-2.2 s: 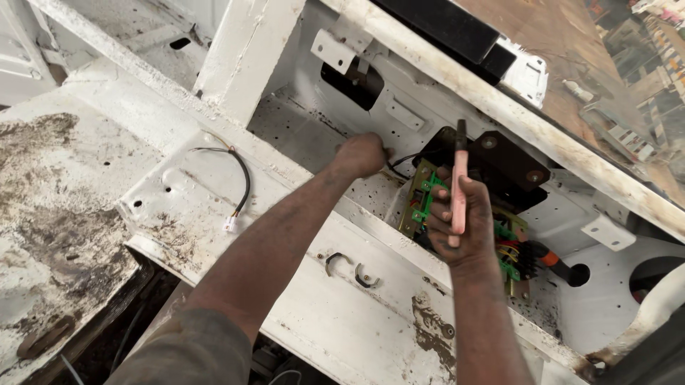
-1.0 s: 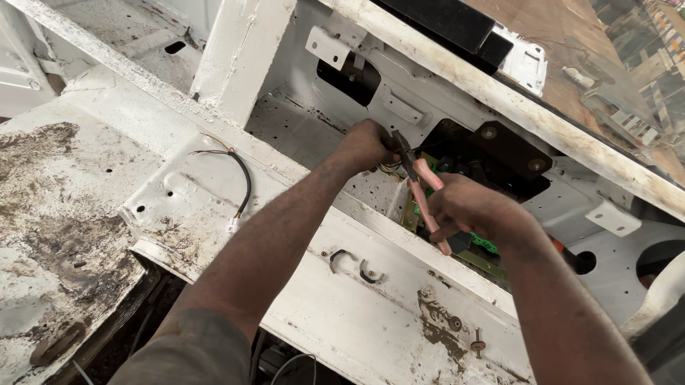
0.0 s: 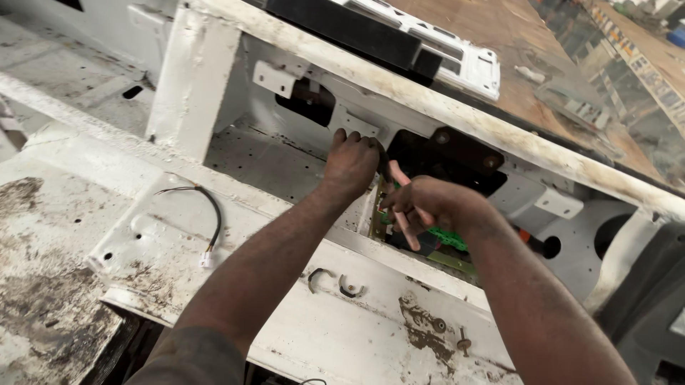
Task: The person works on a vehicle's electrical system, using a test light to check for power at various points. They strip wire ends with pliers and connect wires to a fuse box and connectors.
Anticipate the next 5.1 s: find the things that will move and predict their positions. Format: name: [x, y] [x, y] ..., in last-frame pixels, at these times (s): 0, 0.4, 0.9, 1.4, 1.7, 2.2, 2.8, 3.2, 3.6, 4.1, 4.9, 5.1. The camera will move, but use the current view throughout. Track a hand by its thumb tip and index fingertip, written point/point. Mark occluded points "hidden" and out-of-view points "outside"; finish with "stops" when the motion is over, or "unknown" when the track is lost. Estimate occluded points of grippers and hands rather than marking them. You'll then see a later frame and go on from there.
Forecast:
pink-handled pliers: [398, 192] [397, 178] [395, 192] [386, 189] [382, 190] [395, 193] [450, 176] [464, 186] [487, 188] [441, 167] stops
wire harness with white connector: [365, 168] [372, 164] [371, 170] [367, 169] [364, 167] [351, 190] [351, 190] [364, 196] [403, 147] [400, 145] [417, 147] [418, 145]
left hand: [372, 160]/[374, 155] [373, 152]/[376, 159] [368, 145]/[367, 158] [370, 141]/[367, 152] [370, 142]/[366, 153] [352, 148]/[352, 147] [327, 150]/[332, 148] [351, 173]/[353, 173] [399, 143]/[390, 151] [414, 142]/[408, 140] [420, 158]/[419, 152] [419, 153]/[417, 147]
right hand: [400, 207]/[390, 194] [405, 207]/[399, 202] [398, 200]/[383, 198] [399, 205]/[371, 191] [396, 211]/[368, 191] [404, 212]/[388, 210] [446, 224]/[443, 198] [459, 229]/[459, 202] [473, 228]/[476, 194] [448, 198]/[438, 188] [454, 212]/[440, 187] [455, 201]/[449, 190]

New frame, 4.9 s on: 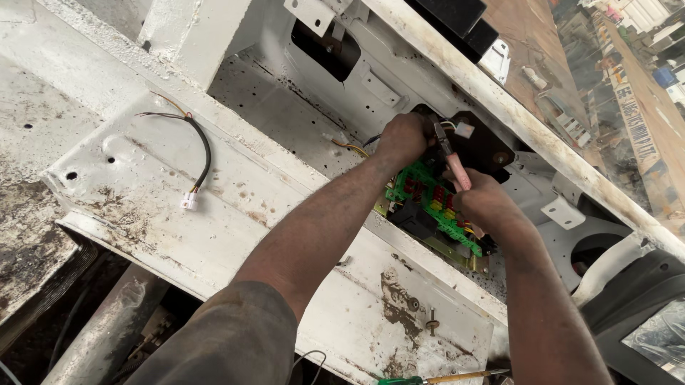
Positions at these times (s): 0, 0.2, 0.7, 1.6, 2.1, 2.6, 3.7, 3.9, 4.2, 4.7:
pink-handled pliers: [453, 163] [454, 159] [458, 159] [453, 171] [454, 165] [448, 155] [440, 176] [446, 179] [468, 208] [453, 173]
wire harness with white connector: [452, 127] [455, 126] [458, 131] [464, 129] [462, 137] [462, 133] [467, 130] [471, 131] [445, 118] [441, 122]
left hand: [432, 140]/[431, 134] [433, 134]/[432, 128] [442, 134]/[441, 137] [439, 132]/[430, 133] [424, 137]/[426, 137] [424, 132]/[427, 130] [446, 143]/[420, 135] [444, 142]/[421, 135] [421, 112]/[412, 108] [408, 131]/[418, 119]
right hand: [460, 205]/[449, 176] [462, 194]/[456, 181] [468, 195]/[459, 185] [451, 189]/[437, 180] [460, 206]/[443, 185] [452, 193]/[442, 183] [441, 197]/[428, 176] [447, 197]/[434, 181] [474, 238]/[464, 219] [468, 216]/[460, 196]

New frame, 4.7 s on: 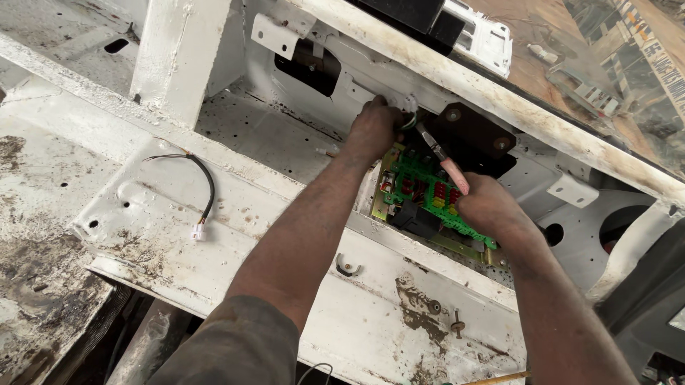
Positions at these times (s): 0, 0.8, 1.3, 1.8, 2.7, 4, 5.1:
pink-handled pliers: [446, 164] [438, 177] [430, 193] [403, 187] [398, 170] [377, 152] [386, 164]
wire harness with white connector: [408, 118] [403, 127] [365, 159] [355, 150] [358, 141] [352, 143] [359, 130]
left hand: [397, 130]/[405, 117] [404, 95]/[395, 112] [364, 169]/[355, 160] [354, 154]/[350, 143] [361, 142]/[360, 139] [359, 130]/[359, 138] [366, 110]/[371, 121]
right hand: [467, 204]/[459, 185] [437, 205]/[426, 183] [432, 223]/[417, 203] [415, 208]/[393, 197] [398, 189]/[385, 178] [386, 186]/[379, 180] [392, 183]/[369, 161]

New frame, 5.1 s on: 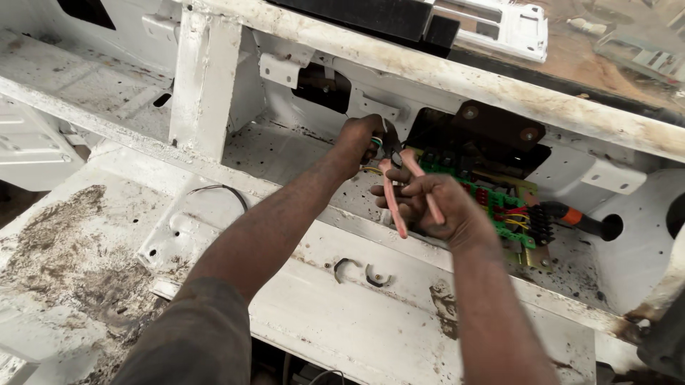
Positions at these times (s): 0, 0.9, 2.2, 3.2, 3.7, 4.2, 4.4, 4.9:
pink-handled pliers: [398, 173] [396, 175] [413, 190] [394, 287] [413, 293] stops
wire harness with white connector: [377, 143] [377, 145] [384, 157] [347, 170] stops
thin black wire: [393, 148] [393, 148] [393, 148] [393, 148] [399, 117] [405, 121] [407, 130] [419, 123]
left hand: [380, 123]/[388, 133] [379, 123]/[379, 134] [389, 141]/[391, 146] [378, 135]/[376, 135] [388, 135]/[386, 135] [406, 126]/[397, 133] stops
right hand: [409, 191]/[386, 172] [406, 194]/[383, 169] [426, 213]/[404, 195] [411, 322]/[404, 289] [417, 237]/[425, 211] [414, 122]/[406, 125] [413, 126]/[406, 126] [415, 132]/[407, 133]

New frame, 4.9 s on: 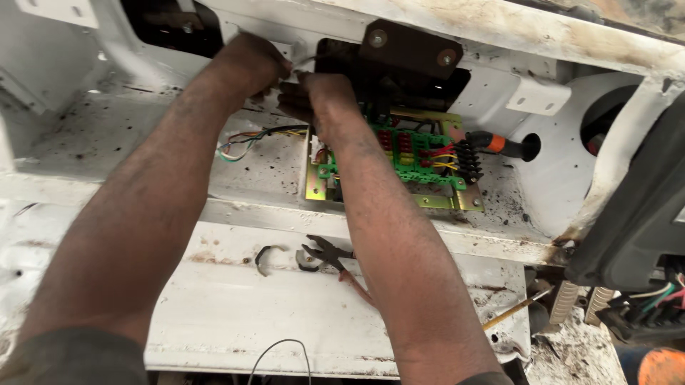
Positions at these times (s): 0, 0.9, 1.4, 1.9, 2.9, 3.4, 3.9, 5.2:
wire harness with white connector: [242, 141] [242, 141] [242, 141] [242, 141] [242, 141] [242, 141] [242, 141] [241, 77]
thin black wire: [303, 62] hidden hidden [317, 64] hidden hidden [264, 55] [261, 46]
left hand: [292, 71]/[286, 82] [339, 64]/[328, 68] [331, 36]/[330, 42] [318, 46]/[323, 44] [328, 33]/[327, 47] [295, 56]/[298, 53] [241, 69]/[234, 64] [221, 82]/[225, 71]
right hand: [302, 75]/[294, 77] [317, 84]/[308, 94] [243, 103]/[245, 118] [300, 95]/[302, 104] [265, 89]/[263, 102] [291, 141]/[285, 133] [255, 62]/[255, 66] [266, 44]/[272, 34]

